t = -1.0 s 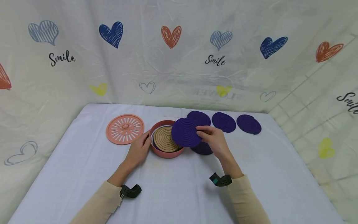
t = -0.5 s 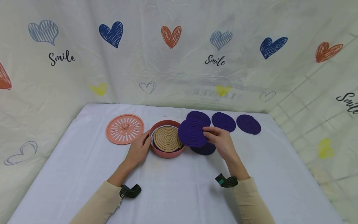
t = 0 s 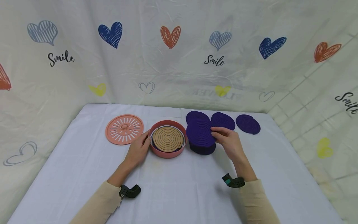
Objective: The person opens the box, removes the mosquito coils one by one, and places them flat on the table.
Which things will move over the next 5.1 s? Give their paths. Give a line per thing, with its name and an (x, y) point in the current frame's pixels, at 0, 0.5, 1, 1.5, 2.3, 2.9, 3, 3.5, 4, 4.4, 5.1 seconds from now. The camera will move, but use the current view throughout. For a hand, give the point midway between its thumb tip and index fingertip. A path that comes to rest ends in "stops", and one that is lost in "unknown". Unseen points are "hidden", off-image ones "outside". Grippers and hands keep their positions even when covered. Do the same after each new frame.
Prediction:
purple mosquito coil: (201, 133) (209, 134) (218, 134) (224, 136) (229, 139) (229, 142) stops
right hand: (216, 131) (224, 132) (233, 133) (238, 135) (243, 138) (243, 141) (243, 141) (243, 143) (245, 142) (247, 142) (252, 142)

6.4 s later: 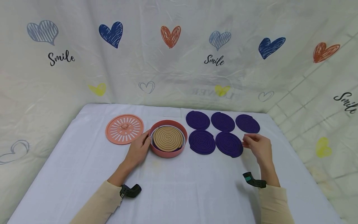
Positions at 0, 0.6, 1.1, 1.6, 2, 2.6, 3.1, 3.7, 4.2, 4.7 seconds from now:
right hand: (251, 136) (245, 132) (238, 128) (229, 123) (222, 122) (211, 121) (200, 122) (190, 124) (184, 126) (180, 128)

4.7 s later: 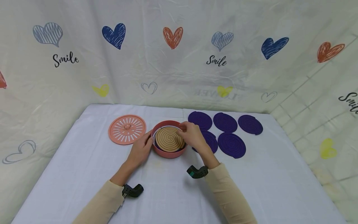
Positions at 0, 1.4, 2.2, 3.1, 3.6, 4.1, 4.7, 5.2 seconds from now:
tan mosquito coil: (169, 139) (168, 140) (169, 139) (168, 139) (169, 139) (170, 137) (174, 134) (178, 133)
right hand: (182, 129) (179, 130) (179, 132) (179, 135) (180, 133) (182, 132) (187, 129) (192, 129)

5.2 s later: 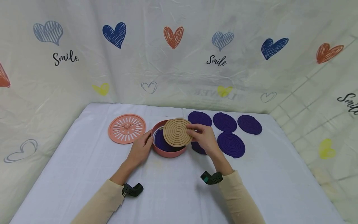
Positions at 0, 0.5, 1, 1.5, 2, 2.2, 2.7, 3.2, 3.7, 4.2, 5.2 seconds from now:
tan mosquito coil: (178, 133) (183, 133) (190, 131) (196, 130) (202, 130) (204, 130) (208, 129) (215, 128) (223, 127) (231, 128) (245, 129)
right hand: (192, 129) (197, 129) (204, 129) (210, 128) (217, 128) (219, 128) (223, 127) (229, 126) (237, 126) (246, 127) (260, 128)

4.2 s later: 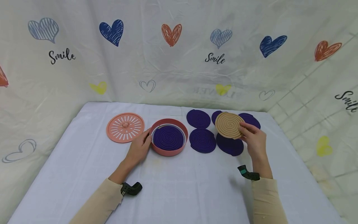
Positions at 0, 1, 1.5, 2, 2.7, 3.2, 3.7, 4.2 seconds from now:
tan mosquito coil: (230, 126) (243, 127) (248, 129) (252, 132) (257, 136) (258, 140) (257, 143) (256, 144)
right hand: (244, 125) (258, 126) (263, 128) (266, 131) (270, 136) (272, 140) (271, 144) (270, 144)

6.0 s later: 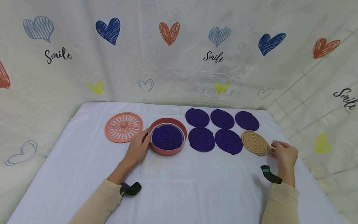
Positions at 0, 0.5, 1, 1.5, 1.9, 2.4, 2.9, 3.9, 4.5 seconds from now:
right hand: (279, 142) (280, 139) (279, 135) (276, 131) (273, 130) (269, 126) (263, 122) (242, 115) (229, 112)

